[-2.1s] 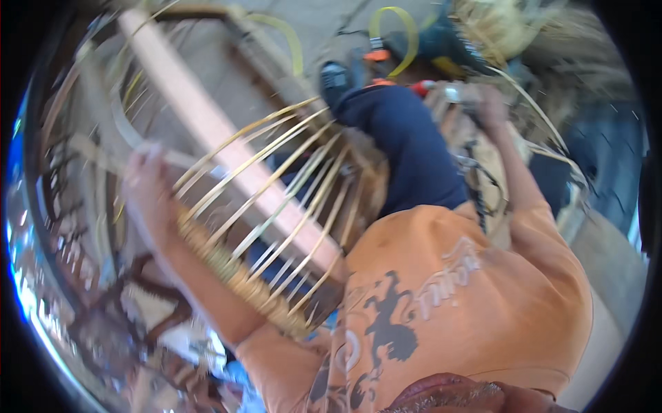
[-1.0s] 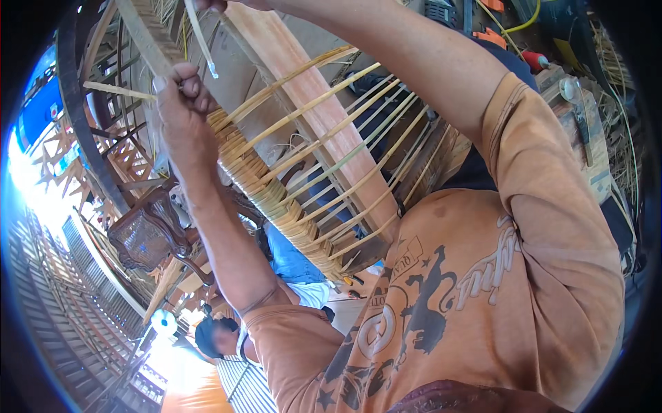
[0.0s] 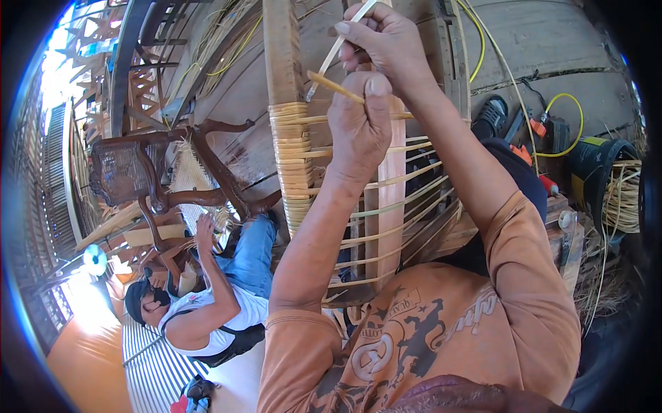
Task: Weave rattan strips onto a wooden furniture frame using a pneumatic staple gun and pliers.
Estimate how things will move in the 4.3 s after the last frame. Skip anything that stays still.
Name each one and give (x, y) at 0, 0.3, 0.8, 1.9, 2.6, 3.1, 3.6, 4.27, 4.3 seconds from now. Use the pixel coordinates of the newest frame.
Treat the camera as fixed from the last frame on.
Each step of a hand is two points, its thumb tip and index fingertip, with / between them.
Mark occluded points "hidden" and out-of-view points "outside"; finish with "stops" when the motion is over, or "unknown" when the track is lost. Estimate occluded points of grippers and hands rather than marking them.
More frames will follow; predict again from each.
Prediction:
long pale rattan strip: (341, 41) (349, 18) (284, 7) (277, 16) (265, 9) (260, 15) outside outside outside
short tan rattan strip: (339, 89) (270, 71) (273, 93) (264, 83) (257, 99) (259, 108) (318, 106) (323, 114) (327, 115)
left hand: (381, 84)/(382, 88) (329, 67)/(343, 77) (237, 52)/(261, 35) (292, 86)/(288, 81) (276, 94)/(277, 94) (271, 97)/(277, 100) (250, 88)/(242, 107) (248, 97)/(237, 92) (250, 96)/(238, 92)
right hand: (340, 19)/(343, 17) (327, 33)/(327, 36) (265, 59)/(265, 56) (290, 97)/(285, 87) (307, 97)/(304, 97) (306, 104)/(300, 104) (477, 180)/(475, 165) (523, 172)/(521, 176) (520, 167)/(518, 171)

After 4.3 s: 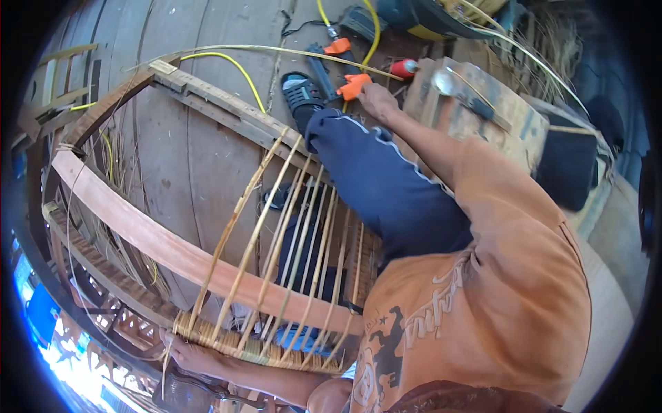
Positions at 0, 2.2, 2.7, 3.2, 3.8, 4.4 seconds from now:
orange and black pneumatic staple gun: (341, 68) (256, 25) (145, 274) (143, 297) (143, 304) (136, 296)
long pale rattan strip: (70, 258) (90, 308) (117, 329) (142, 343) (100, 317) (133, 348)
short tan rattan strip: (207, 281) (197, 306) (175, 326) (172, 334) (170, 347) (175, 327)
left hand: (168, 335)/(165, 331) (173, 332)/(168, 320) (170, 329)/(170, 319) (170, 327)/(172, 318) (170, 328)/(175, 321) (169, 331)/(168, 321)
right hand: (359, 95)/(365, 96) (278, 36)/(263, 28) (166, 289)/(151, 282) (154, 313)/(147, 301) (161, 319)/(149, 307) (144, 307)/(135, 301)

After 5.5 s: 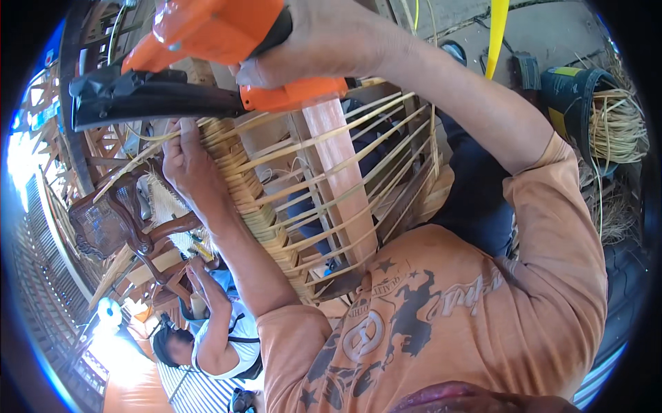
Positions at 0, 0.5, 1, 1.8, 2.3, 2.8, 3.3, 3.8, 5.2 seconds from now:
orange and black pneumatic staple gun: (217, 60) (493, 22) (409, 34) (239, 74) (217, 69) (458, 21) (485, 45) (486, 55) (492, 55)
long pale rattan strip: (134, 132) (102, 67) (117, 64) (125, 100) (115, 29) (107, 66) outside (238, 26) outside
short tan rattan strip: (165, 141) (210, 121) (200, 123) (169, 137) (173, 136) (204, 128) (216, 131) (215, 135) (259, 121)
left hand: (188, 120)/(195, 110) (183, 123)/(188, 116) (173, 121)/(192, 111) (164, 128)/(197, 113) (162, 133)/(191, 116) (171, 131)/(187, 115) (145, 168)/(151, 143) (131, 171)/(163, 139) (189, 122)/(204, 129)
right hand: (254, 72)/(241, 54) (542, 14)/(534, 2) (509, 10)/outside (229, 54)/(234, 47) (233, 65)/(231, 53) outside (483, 35)/(479, 35) (493, 59)/(493, 63) unknown

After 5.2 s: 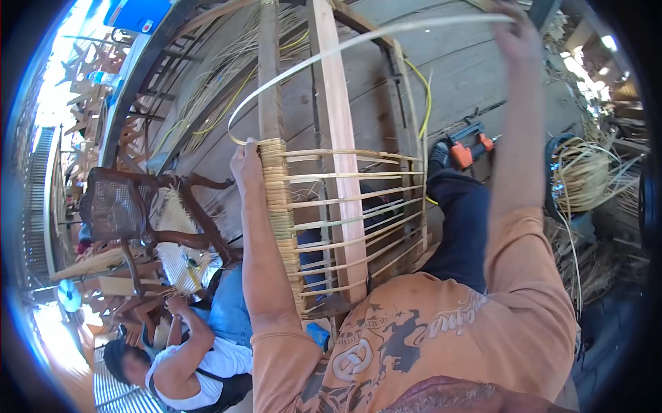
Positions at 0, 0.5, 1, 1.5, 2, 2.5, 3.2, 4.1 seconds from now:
long pale rattan strip: (362, 38) (453, 116) (172, 124) (288, 140) (331, 83) (254, 58) (258, 58) (396, 107)
left hand: (250, 140)/(259, 150) (254, 125)/(264, 131) (258, 129)/(270, 138) (255, 136)/(279, 141) (254, 131)/(272, 144) (261, 132)/(272, 145) (264, 142)/(265, 148) (256, 129)/(259, 140)

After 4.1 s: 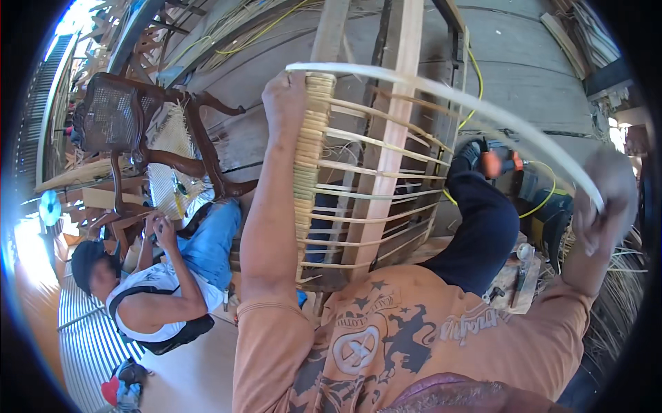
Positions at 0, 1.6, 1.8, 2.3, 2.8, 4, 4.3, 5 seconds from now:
long pale rattan strip: (476, 103) (270, 49) (236, 56) (219, 43) (270, 61) (259, 48) (279, 35) (329, 225)
left hand: (297, 68)/(296, 81) (339, 52)/(347, 63) (306, 74)/(310, 78) (299, 76)/(302, 78) (300, 76)/(307, 74) (308, 70)/(342, 83) (310, 69)/(358, 82) (304, 70)/(361, 86)
right hand: (609, 265)/(587, 248) outside (257, 79)/(271, 81) (281, 57)/(288, 57) (300, 3)/(300, 1) (315, 44)/(319, 37) (382, 3)/(385, 6) (407, 26)/(405, 20)

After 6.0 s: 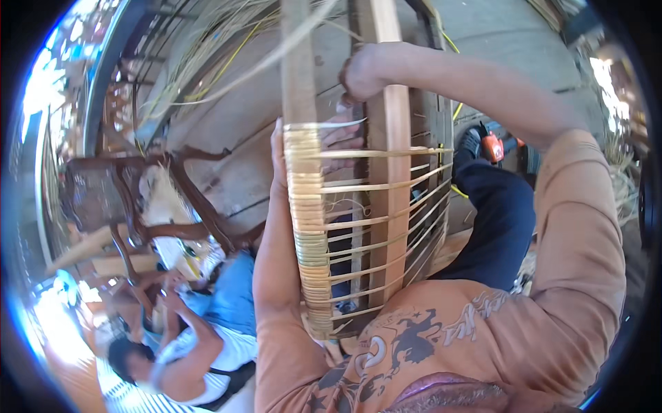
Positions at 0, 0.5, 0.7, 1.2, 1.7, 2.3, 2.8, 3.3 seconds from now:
long pale rattan strip: (279, 54) outside outside outside (430, 111) (500, 146) (516, 143) (504, 171)
left hand: (274, 117)/(344, 120) (281, 139)/(319, 125) (284, 137)/(322, 123) (282, 134)/(313, 122) (272, 117)/(288, 131) (258, 120)/(263, 128) (252, 109)/(252, 121) (404, 49)/(406, 58)
right hand: (343, 98)/(357, 91) (366, 86)/(357, 81) (372, 101)/(359, 105) (379, 84)/(365, 86) (495, 94)/(486, 87) (583, 159)/(582, 151) (618, 179)/(617, 176) (595, 206)/(594, 205)

